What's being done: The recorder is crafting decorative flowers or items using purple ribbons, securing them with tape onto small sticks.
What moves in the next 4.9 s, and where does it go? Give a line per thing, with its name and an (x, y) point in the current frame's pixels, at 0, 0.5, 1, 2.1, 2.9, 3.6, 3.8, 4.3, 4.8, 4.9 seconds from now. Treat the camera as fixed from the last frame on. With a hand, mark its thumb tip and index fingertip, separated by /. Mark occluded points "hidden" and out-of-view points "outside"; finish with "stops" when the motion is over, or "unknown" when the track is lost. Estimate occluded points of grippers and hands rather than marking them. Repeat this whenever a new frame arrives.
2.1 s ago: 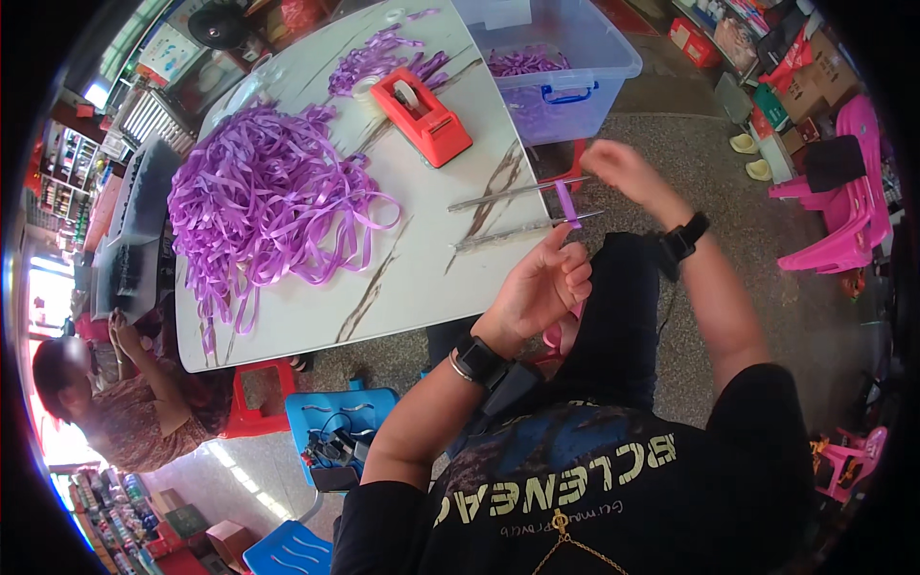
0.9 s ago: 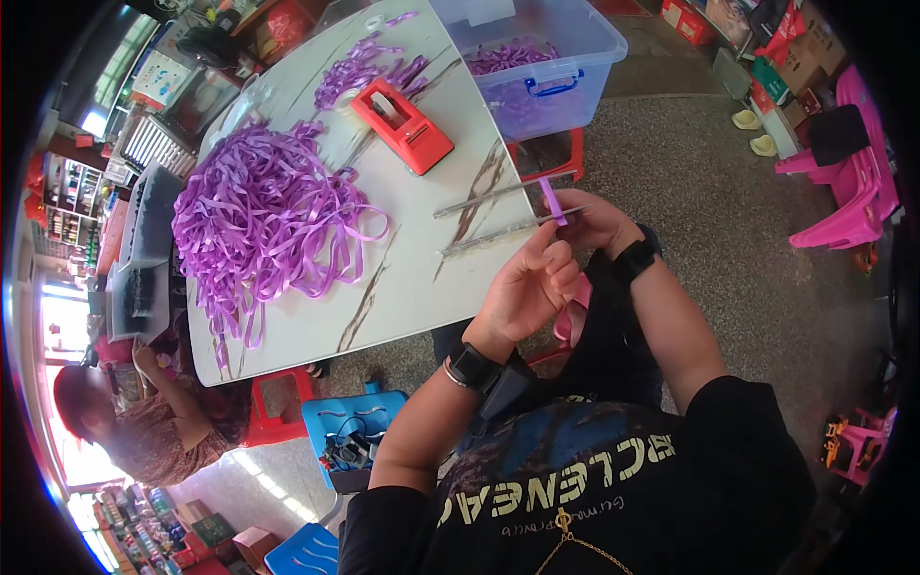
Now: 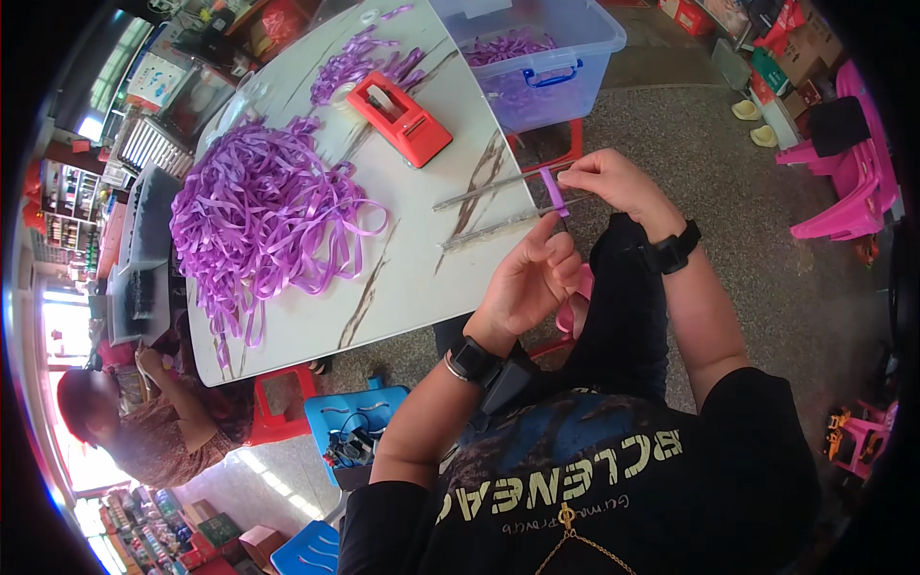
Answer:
purple ribbon: (553, 191) (554, 192) (554, 193) (547, 184) (552, 192) (573, 178) (635, 174) (430, 34) hidden hidden
right hand: (560, 177)/(558, 185) (563, 183)/(558, 191) (551, 197)/(536, 198) (550, 180)/(561, 195) (547, 191)/(528, 193) (566, 156)/(564, 174) (625, 148)/(614, 166) (453, 33)/(446, 35) (409, 242)/(394, 226) (419, 245)/(406, 227)

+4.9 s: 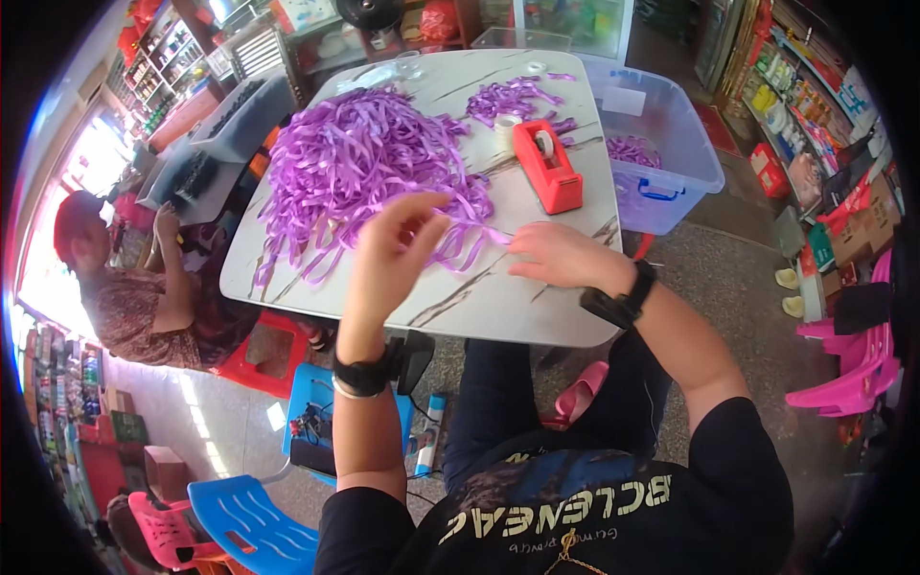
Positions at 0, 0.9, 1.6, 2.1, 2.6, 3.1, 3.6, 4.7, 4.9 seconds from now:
purple ribbon: (486, 234) (665, 331) (635, 338) (647, 349) (643, 352) (656, 335) (654, 323) (639, 305) (636, 301)
left hand: (444, 223)/(442, 200) (627, 334)/(635, 338) (642, 313)/(643, 327) (640, 336)/(644, 344) (642, 341)/(653, 346) (642, 310)/(645, 325) (637, 299)/(641, 315) (601, 236)/(608, 251) (573, 233)/(579, 252)
right hand: (522, 271)/(515, 253) (721, 336)/(690, 333) (657, 333)/(659, 321) (659, 331)/(657, 328) (662, 324)/(659, 329) (706, 462)/(715, 458) outside (650, 398)/(646, 395) (670, 392)/(669, 387)

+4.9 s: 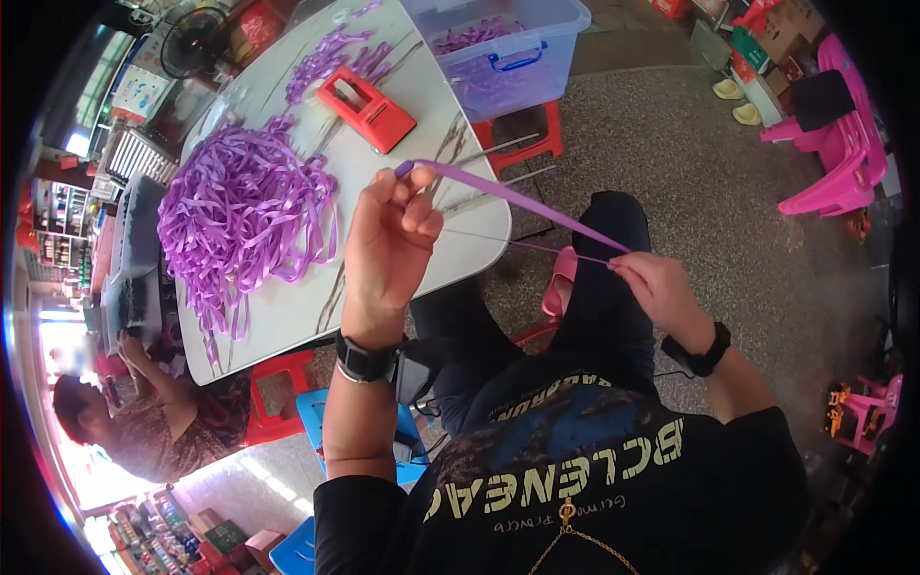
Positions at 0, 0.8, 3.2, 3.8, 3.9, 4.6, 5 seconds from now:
purple ribbon: (510, 198) (527, 232) (526, 177) (560, 259) (564, 256) (564, 257) (589, 215)
left hand: (379, 177)/(393, 193) (425, 270)/(427, 261) (514, 147)/(498, 145) (509, 140)/(497, 142) (508, 139)/(497, 140) (513, 141)/(501, 140) (512, 145)/(503, 146)
right hand: (622, 272)/(620, 266) (612, 229)/(619, 183) (531, 194)/(525, 195) (602, 383)/(601, 381) (608, 386)/(605, 382) (610, 386)/(601, 380) (683, 330)/(630, 268)

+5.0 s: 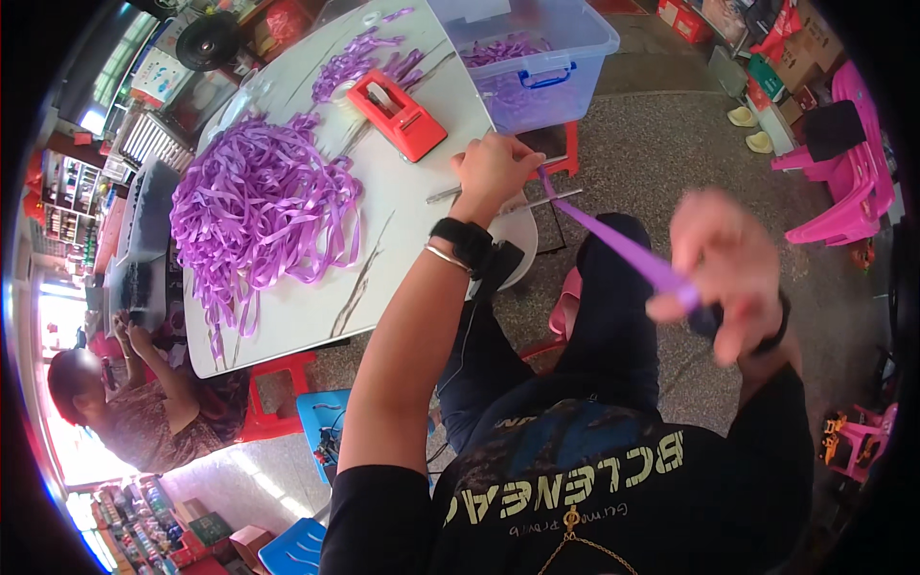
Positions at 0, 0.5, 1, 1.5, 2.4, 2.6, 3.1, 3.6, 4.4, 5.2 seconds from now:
purple ribbon: (615, 240) (520, 126) (541, 209) (564, 211) (549, 193) (549, 193) (548, 185) (547, 184) (545, 184) (555, 197)
left hand: (539, 164)/(529, 164) (522, 154)/(514, 161) (531, 174)/(523, 172) (536, 172)/(529, 171) (539, 178)/(532, 170) (539, 175)/(533, 170) (533, 221)/(552, 219) (545, 228)/(553, 209) (549, 232)/(552, 212) (548, 232)/(560, 207)
right hand: (706, 354)/(662, 296) (488, 34)/(477, 57) (547, 221)/(541, 235) (608, 245)/(585, 243) (554, 213)/(551, 214) (557, 208)/(555, 211) (557, 208)/(553, 215) (569, 179)/(566, 203) (392, 96)/(402, 102) (458, 124)/(466, 120)

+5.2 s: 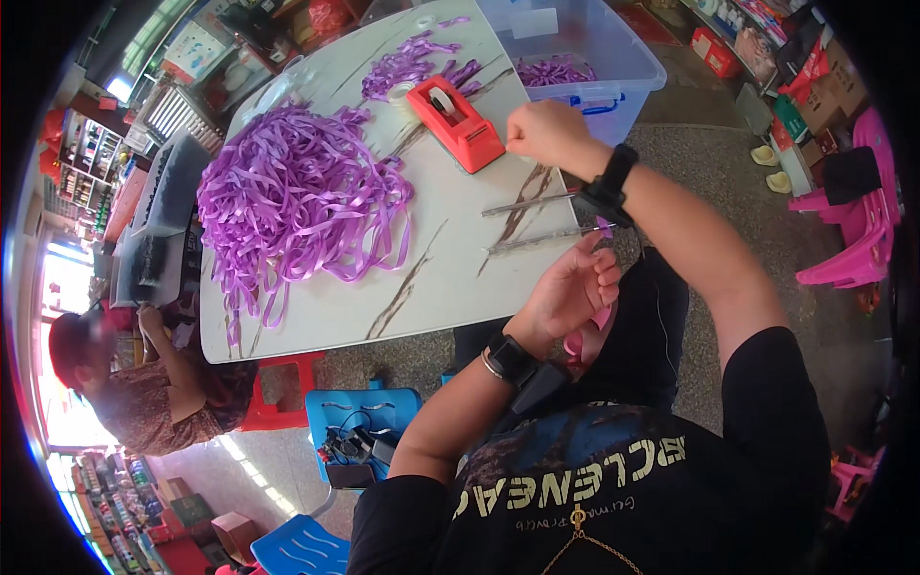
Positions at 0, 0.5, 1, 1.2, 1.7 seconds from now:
right hand: (511, 142)/(519, 139) (586, 211)/(601, 208) (601, 211)/(609, 201) (604, 204)/(617, 188) (579, 213)/(560, 222)

